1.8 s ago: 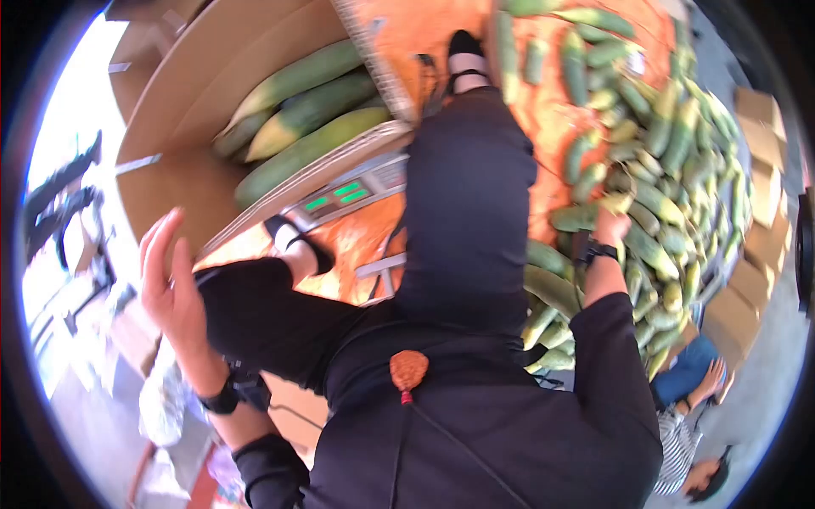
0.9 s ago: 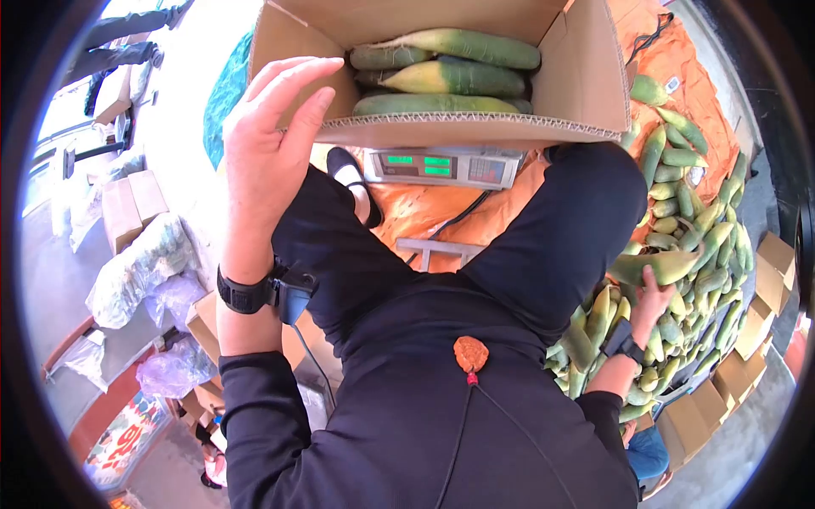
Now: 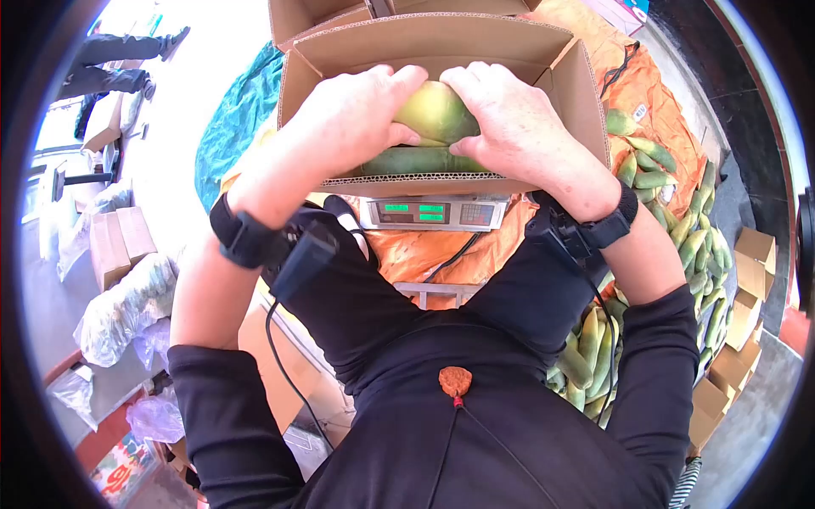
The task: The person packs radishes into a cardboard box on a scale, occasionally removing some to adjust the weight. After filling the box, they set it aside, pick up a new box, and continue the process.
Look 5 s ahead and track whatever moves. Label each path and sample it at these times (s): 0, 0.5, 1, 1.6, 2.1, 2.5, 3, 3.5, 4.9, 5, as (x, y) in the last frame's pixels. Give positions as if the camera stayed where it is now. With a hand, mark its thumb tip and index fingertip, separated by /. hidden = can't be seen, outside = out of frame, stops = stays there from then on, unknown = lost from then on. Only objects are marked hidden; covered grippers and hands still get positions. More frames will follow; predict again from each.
open cardboard box: (439, 102) (439, 102) (439, 102) (439, 102) (439, 102) (439, 102) (439, 102) (439, 102) (294, 121) (254, 156)
open cardboard box: (283, 363) (283, 363) (283, 363) (283, 363) (228, 389) (240, 385) (178, 274) (215, 63) (246, 66) (246, 66)
plump green radish: (437, 112) (433, 136) (416, 135) (416, 135) (416, 135) (416, 135) (416, 135) (416, 135) (315, 135) (281, 159)
left hand: (401, 132)/(408, 73) (385, 134)/(386, 110) (244, 237)/(242, 217) (255, 289)/(251, 278) (245, 402)/(223, 408) (279, 395)/(270, 396) (196, 303)/(195, 302) (230, 53)/(229, 55) (197, 185)/(198, 190) (181, 238)/(184, 238)
right hand: (463, 131)/(457, 86) (614, 118)/(614, 95) (626, 115)/(621, 100) (614, 112)/(610, 102) (618, 109)/(612, 99) (616, 110)/(610, 98) (605, 111)/(602, 103) (597, 115)/(597, 106) (429, 16)/(441, 22) (350, 31)/(371, 19)

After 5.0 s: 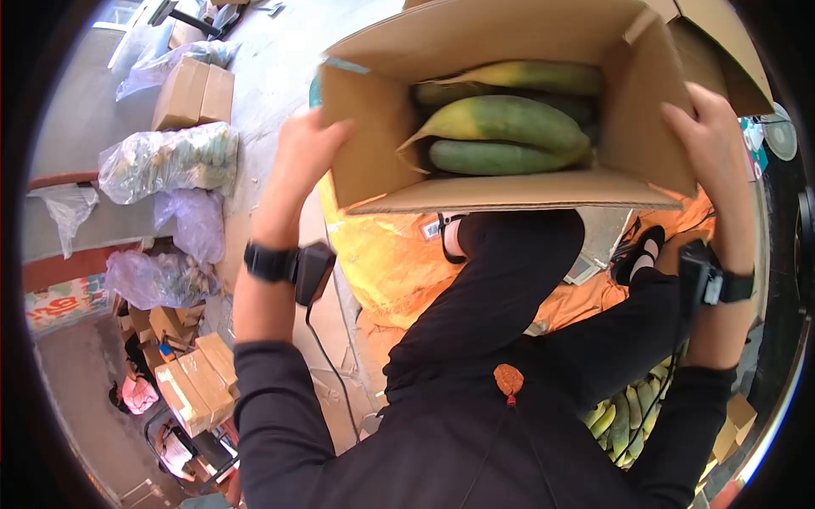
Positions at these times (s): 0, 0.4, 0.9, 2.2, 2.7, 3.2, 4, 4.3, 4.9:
open cardboard box: (507, 108) (318, 265) (333, 385) (367, 334) stops
open cardboard box: (459, 13) (459, 13) (459, 13) (459, 13) (459, 4) (424, 43) (574, 129) (602, 147) (622, 164)
plump green radish: (503, 125) (335, 262) (357, 399) hidden hidden hidden hidden hidden hidden
left hand: (347, 122)/(341, 123) (259, 332)/(257, 336) (308, 425)/(313, 433) (386, 66)/(386, 21) (441, 57)/(436, 54) (416, 24)/(419, 22) (690, 202)/(693, 175) (687, 228)/(714, 181) (608, 199)/(609, 189)
right hand: (673, 107)/(681, 107) (374, 203)/(364, 185) (326, 370)/(327, 365) (646, 216)/(648, 207) (654, 219)/(654, 209) (643, 212)/(643, 201) (693, 211)/(694, 185) (724, 222)/(721, 203) (752, 284)/(754, 270)

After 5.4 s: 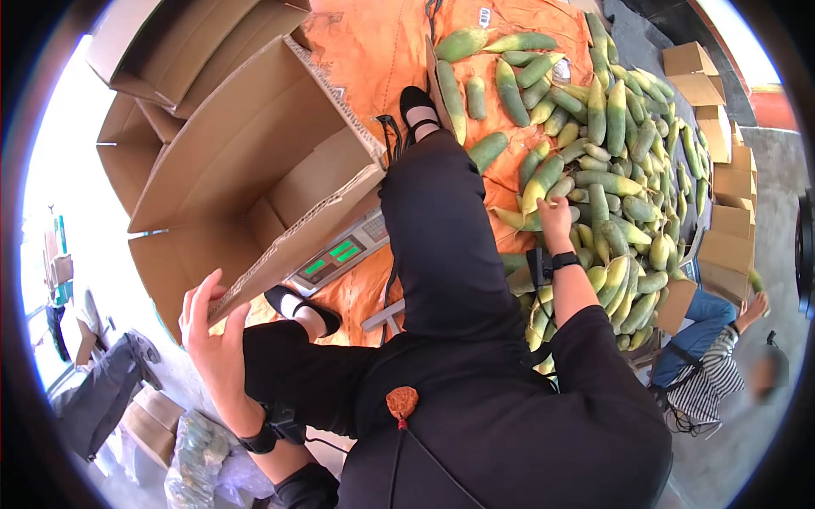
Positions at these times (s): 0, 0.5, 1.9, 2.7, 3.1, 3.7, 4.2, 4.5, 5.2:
yellow-tipped green radish: (541, 182) (542, 180) (195, 205) (266, 175) (277, 187) (279, 164) stops
long green radish: hidden hidden hidden hidden hidden (515, 163) (251, 167) (188, 173) (286, 180)
left hand: (235, 308)/(219, 280) (214, 299)/(198, 272) (169, 278)/(142, 211) (258, 199)/(255, 195) (256, 220)/(243, 209) (206, 179)/(215, 144) (204, 259)/(172, 77) (191, 278)/(163, 155) (283, 214)/(281, 176)
right hand: (537, 200)/(552, 198) (529, 197)/(544, 207) (260, 100)/(279, 153) (479, 178)/(479, 183) (464, 168)/(464, 175) (519, 183)/(517, 169) (352, 171)/(244, 81) (269, 115)/(186, 51) (534, 210)/(534, 193)

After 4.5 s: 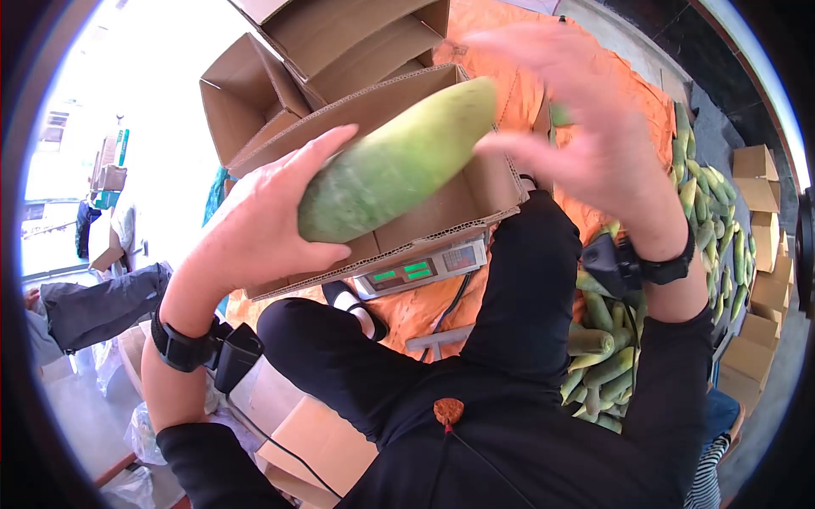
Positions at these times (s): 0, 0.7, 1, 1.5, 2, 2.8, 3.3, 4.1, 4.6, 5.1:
yellow-tipped green radish: (399, 173) (399, 173) (399, 173) (387, 190) (378, 204) stops
long green radish: (397, 159) (404, 191) (414, 199) (420, 218) stops
green radish with thin root: hidden hidden hidden (589, 266) (581, 143) (383, 191) (404, 200) stops
curved green radish: hidden hidden hidden hidden hidden hidden (649, 297) (648, 303) (721, 228) (655, 29)
left hand: (332, 247)/(349, 126) (393, 220)/(394, 184) (392, 235)/(396, 196) (374, 200)/(380, 182) (434, 190)/(471, 53) (370, 216)/(364, 200) (363, 178)/(382, 149) (324, 235)/(337, 198) (310, 233)/(328, 187) (337, 215)/(309, 97)
right hand: (494, 151)/(462, 64) (595, 282)/(599, 267) (598, 287)/(601, 270) (590, 282)/(601, 263) (613, 178)/(620, 129) (584, 265)/(587, 254) (581, 316)/(580, 308) (652, 330)/(659, 312) (744, 252)/(762, 242) unknown

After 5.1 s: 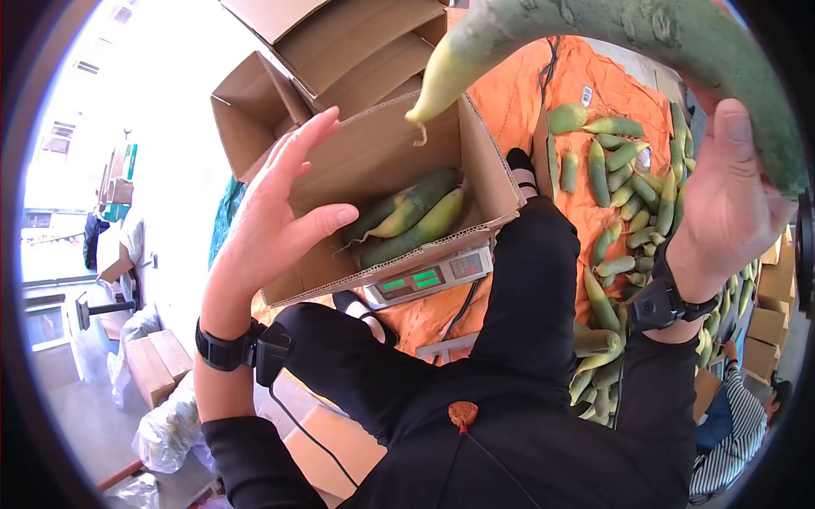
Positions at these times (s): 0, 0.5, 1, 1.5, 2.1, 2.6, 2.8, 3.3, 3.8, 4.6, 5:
curved green radish: (624, 32) (395, 142) (402, 173) (406, 185) stops
thick green radish: (595, 341) (595, 341) (595, 341) (586, 338) (636, 266) (501, 118) (398, 201) (400, 225) (413, 243) stops
left hand: (353, 212)/(328, 110) (364, 209)/(363, 158) (364, 205)/(369, 170) (347, 199)/(356, 166) (332, 249)/(347, 210) (316, 206)/(283, 112) (346, 258)/(357, 161) (369, 253)/(388, 208) (379, 235)/(394, 214) (374, 242)/(387, 205) (354, 249)/(366, 213)

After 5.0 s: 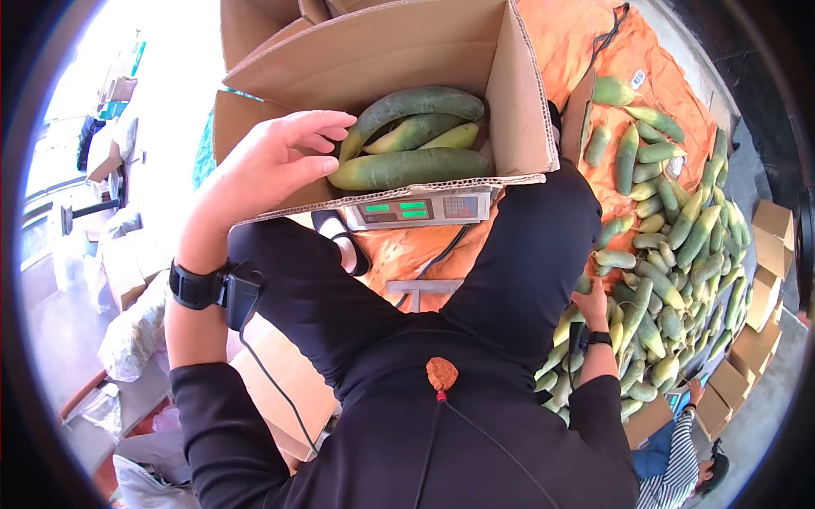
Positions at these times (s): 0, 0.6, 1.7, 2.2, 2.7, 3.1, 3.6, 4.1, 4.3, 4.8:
tapered green radish: (583, 282) (657, 135) (383, 107) (379, 130) (371, 139) stops
plump green radish: hidden hidden hidden hidden hidden (672, 225) (483, 65) (332, 103) (386, 126) (418, 149)
left hand: (324, 165)/(350, 121) (301, 138)/(300, 33) (331, 132)/(334, 111) (323, 147)/(324, 126) (324, 121)/(334, 97) (301, 138)/(330, 81) (362, 277)/outside (300, 161)/(305, 86) (348, 155)/(368, 100) (371, 141)/(403, 113)
right hand: (575, 294)/(590, 281) (678, 217)/(708, 173) (609, 244)/(614, 236) (564, 245)/(569, 245) (570, 247)/(574, 247) (666, 226)/(685, 219) (677, 116)/(612, 21) (646, 138)/(621, 100) (665, 188)/(659, 166) (642, 221)/(638, 210)

